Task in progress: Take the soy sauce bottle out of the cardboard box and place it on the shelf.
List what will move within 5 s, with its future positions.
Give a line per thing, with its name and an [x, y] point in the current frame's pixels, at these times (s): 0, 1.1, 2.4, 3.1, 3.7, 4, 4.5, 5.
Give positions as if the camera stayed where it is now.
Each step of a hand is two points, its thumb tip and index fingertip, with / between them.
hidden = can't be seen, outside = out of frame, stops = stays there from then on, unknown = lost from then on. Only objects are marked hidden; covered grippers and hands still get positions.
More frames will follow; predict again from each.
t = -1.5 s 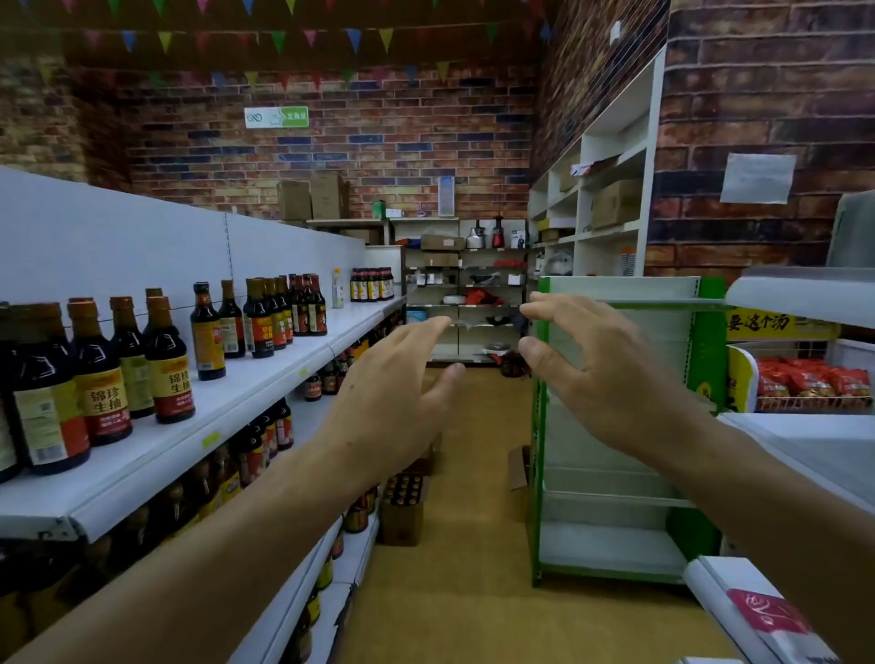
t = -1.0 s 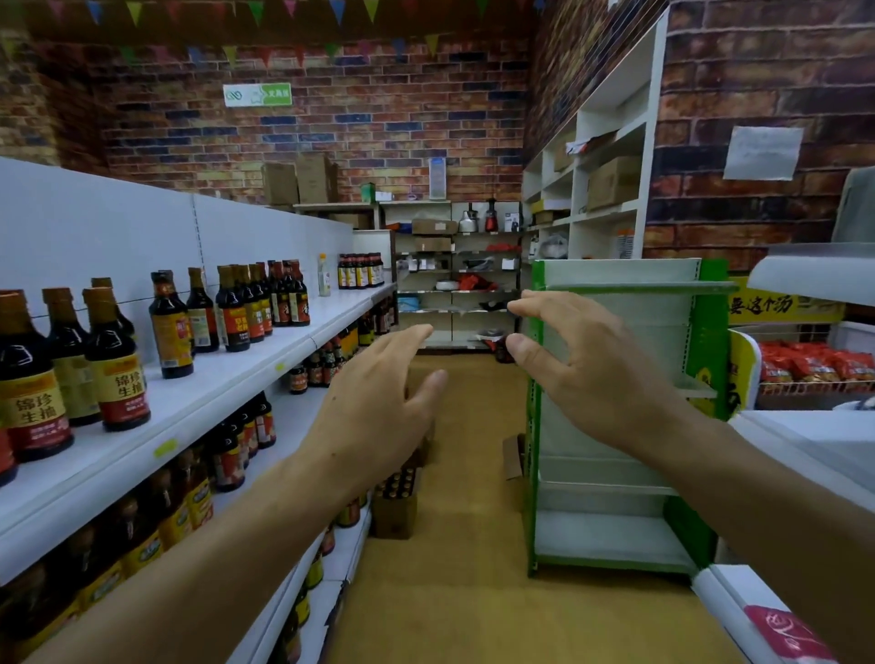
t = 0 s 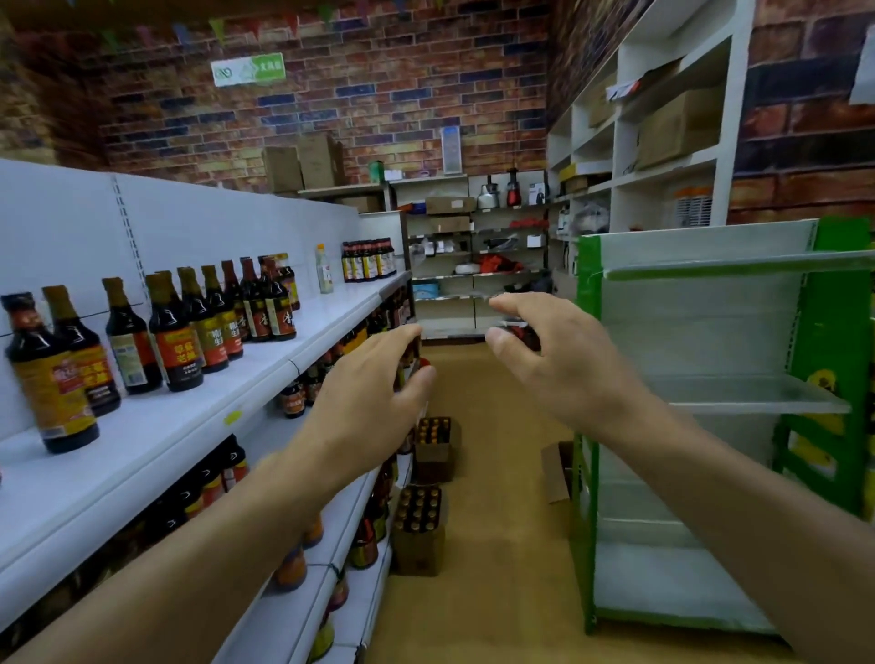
left hand: [432, 359]/[420, 309] [448, 280]/[443, 262] [439, 250]/[435, 240] [408, 252]/[400, 244] [394, 260]/[384, 253] [388, 270]/[377, 263] [383, 309]/[372, 305] [389, 347]/[375, 347]
right hand: [487, 327]/[489, 293] [471, 262]/[471, 251] [453, 243]/[451, 239] [417, 242]/[412, 237] [396, 252]/[387, 247] [388, 261]/[379, 257] [382, 300]/[372, 299] [386, 342]/[377, 343]

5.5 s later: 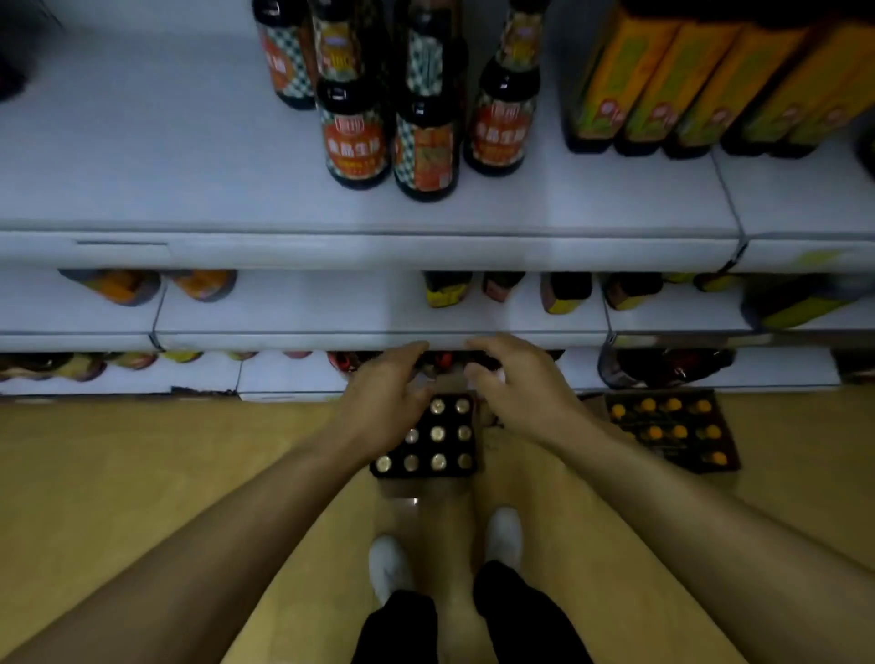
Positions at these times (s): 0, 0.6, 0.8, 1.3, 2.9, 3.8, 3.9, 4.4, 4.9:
gold-capped soy sauce bottle: [465, 461] [465, 461] [465, 461] [465, 461] [463, 441] [460, 329] [461, 261] hidden hidden
left hand: [430, 382]/[429, 339] [432, 443]/[425, 415] [434, 449]/[428, 426] [443, 459]/[442, 432] [475, 448]/[469, 424] [508, 282]/[506, 261] [533, 208]/[518, 173] unknown
right hand: [470, 360]/[468, 335] [465, 423]/[462, 408] [460, 431]/[457, 419] [459, 458]/[457, 449] [466, 440]/[467, 432] [451, 253]/[452, 205] [444, 124]/[438, 52] unknown

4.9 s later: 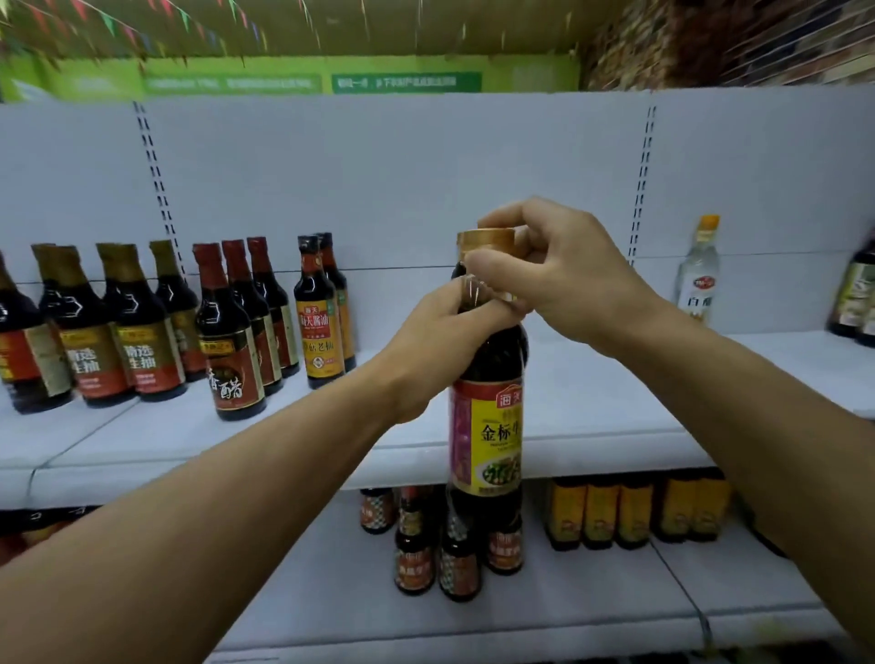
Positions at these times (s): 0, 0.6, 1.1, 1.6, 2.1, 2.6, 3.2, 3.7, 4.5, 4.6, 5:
gold-capped soy sauce bottle: [487, 383] [536, 296] [545, 284] [540, 289] [535, 296] stops
left hand: [520, 301]/[518, 307] [568, 310]/[546, 287] [564, 324]/[547, 304] [548, 346]/[541, 336] [550, 359]/[546, 333] [558, 358]/[542, 329] [562, 357]/[540, 343] [563, 350]/[544, 336] [537, 444]/[533, 397] [530, 472]/[542, 419] [500, 617]/[505, 586]
right hand: [473, 254]/[476, 227] [525, 195]/[537, 178] [530, 224]/[536, 229] [531, 234]/[535, 239] [527, 249]/[530, 251] [523, 249]/[528, 251] [522, 250]/[532, 249] [540, 257]/[561, 246] [503, 359]/[505, 350] [494, 395]/[492, 381] [464, 539]/[457, 534]

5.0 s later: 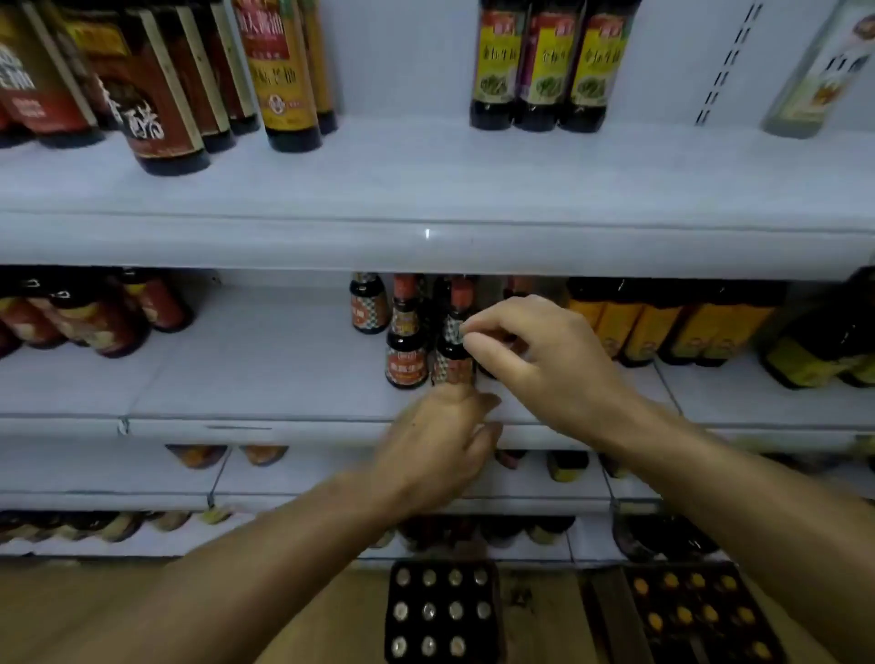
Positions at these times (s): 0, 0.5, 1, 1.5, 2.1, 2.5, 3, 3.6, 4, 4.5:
gold-capped soy sauce bottle: [457, 646] [457, 646] [457, 646] [457, 646] [452, 649] [451, 637] [444, 585] [440, 553] [458, 459] [520, 206]
left hand: [500, 416]/[508, 387] [465, 525]/[464, 529] [434, 618]/[427, 607] [443, 651]/[440, 649] [447, 655]/[449, 650] [458, 648]/[454, 627] [454, 599]/[455, 593] [473, 532]/[469, 505] [496, 417]/[488, 403] [587, 63]/[573, 99]
right hand: [468, 332]/[459, 328] [468, 491]/[469, 494] [459, 592]/[461, 596] [454, 637]/[453, 632] [448, 654]/[448, 640] [445, 637]/[446, 612] [432, 584]/[438, 570] [430, 508]/[455, 499] [440, 380]/[462, 366] outside

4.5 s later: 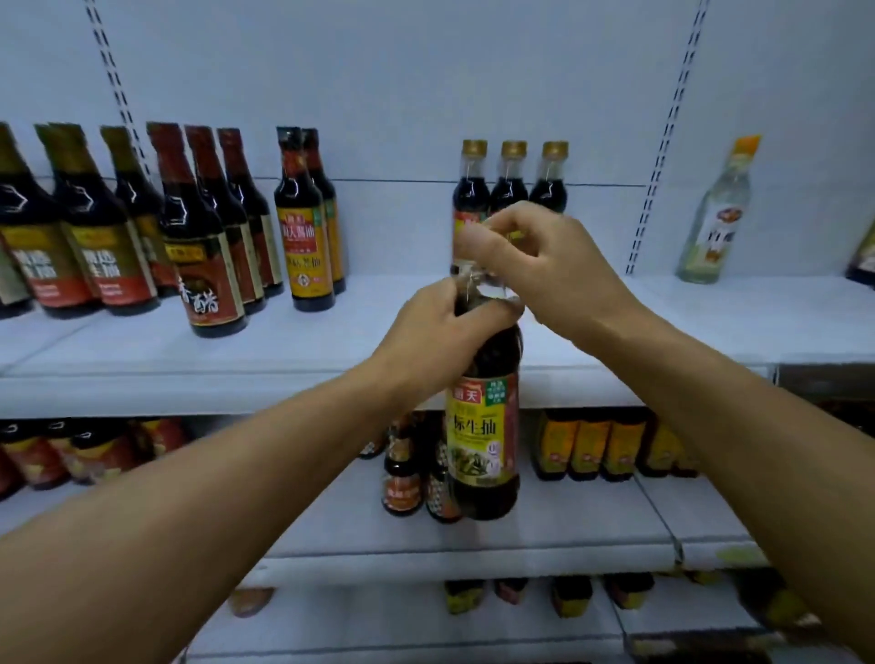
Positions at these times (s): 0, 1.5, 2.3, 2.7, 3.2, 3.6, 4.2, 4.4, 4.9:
gold-capped soy sauce bottle: [483, 390] [604, 219] [584, 218] stops
left hand: [516, 299]/[512, 314] [572, 280]/[550, 262] [578, 291]/[558, 271] [572, 291]/[553, 272] [576, 294]/[557, 275] [570, 302]/[553, 279] [526, 372]/[521, 335] [506, 442]/[523, 404] [464, 556]/[474, 527]
right hand: [462, 226]/[470, 241] [576, 251]/[587, 222] [568, 245]/[577, 222] [567, 244]/[577, 226] [584, 253]/[600, 256] [577, 251]/[580, 255] [529, 314]/[519, 308] [497, 383]/[484, 381] [452, 519]/[442, 512]

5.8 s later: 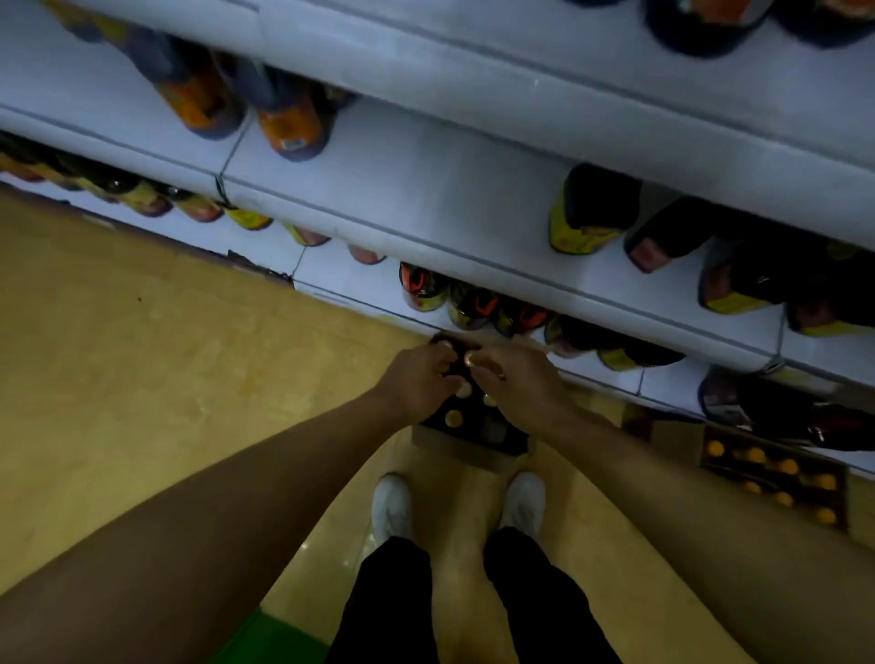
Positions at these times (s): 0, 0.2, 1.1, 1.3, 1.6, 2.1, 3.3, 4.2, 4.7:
gold-capped soy sauce bottle: [454, 418] [454, 418] [445, 421] [447, 420] [448, 418] [459, 404] [673, 153] hidden hidden
left hand: [464, 377]/[458, 368] [443, 397]/[435, 382] [437, 422]/[441, 404] [438, 423]/[442, 405] [440, 421]/[447, 405] [460, 416]/[458, 401] [811, 149]/[828, 110] unknown
right hand: [477, 364]/[477, 374] [460, 380]/[456, 377] [442, 418]/[447, 409] [444, 418]/[446, 410] [443, 415]/[446, 400] [448, 398]/[456, 390] outside unknown

